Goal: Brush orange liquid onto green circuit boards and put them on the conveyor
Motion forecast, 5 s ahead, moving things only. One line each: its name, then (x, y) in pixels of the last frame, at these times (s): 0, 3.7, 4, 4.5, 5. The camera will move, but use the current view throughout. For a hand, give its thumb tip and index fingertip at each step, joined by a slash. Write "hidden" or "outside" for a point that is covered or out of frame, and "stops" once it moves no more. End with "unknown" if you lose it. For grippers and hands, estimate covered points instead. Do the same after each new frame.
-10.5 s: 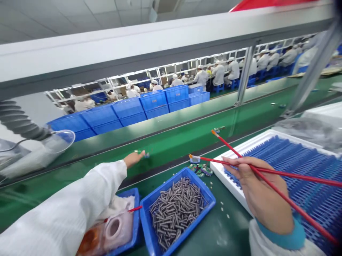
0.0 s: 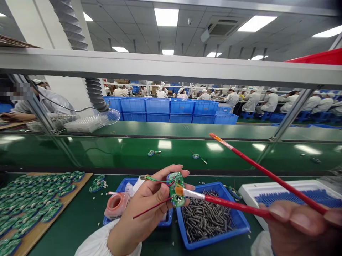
pair of red-handled brushes: hidden hidden (307, 211) (330, 216) outside
green circuit board with wires: (176, 189) (184, 182) (184, 161) (205, 147) (213, 149)
green circuit board with wires: (151, 153) (151, 153) (151, 153) (151, 153) (268, 147)
left hand: (170, 184)/(178, 166) (186, 185)/(191, 168) (189, 167)/(191, 162) (209, 148)/(208, 145) (227, 154)/(226, 152)

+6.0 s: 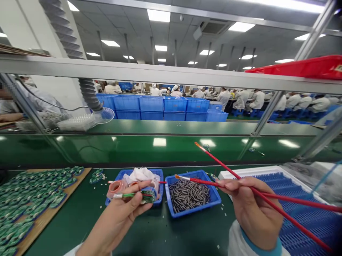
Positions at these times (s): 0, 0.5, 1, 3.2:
pair of red-handled brushes: (248, 188) (220, 161) (214, 159) hidden
green circuit board with wires: (148, 195) (166, 170) (163, 179) (163, 177)
left hand: (144, 189)/(146, 181) (150, 177)/(159, 162) (157, 166)/(161, 164) (161, 162)/(166, 167)
right hand: (243, 186)/(239, 182) (240, 169)/(243, 167) (232, 165)/(232, 162) unknown

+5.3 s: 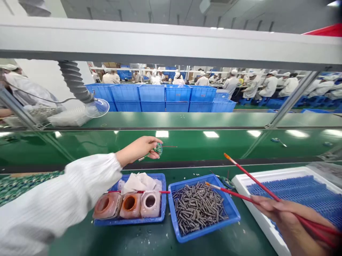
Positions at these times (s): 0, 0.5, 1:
pair of red-handled brushes: (273, 199) outside outside
green circuit board with wires: (158, 149) (224, 141) (224, 141)
green circuit board with wires: hidden (230, 179) (237, 162)
left hand: (161, 144)/(165, 144) (214, 157)/(214, 154) (239, 164)/(238, 162)
right hand: (282, 216)/(276, 213) outside outside

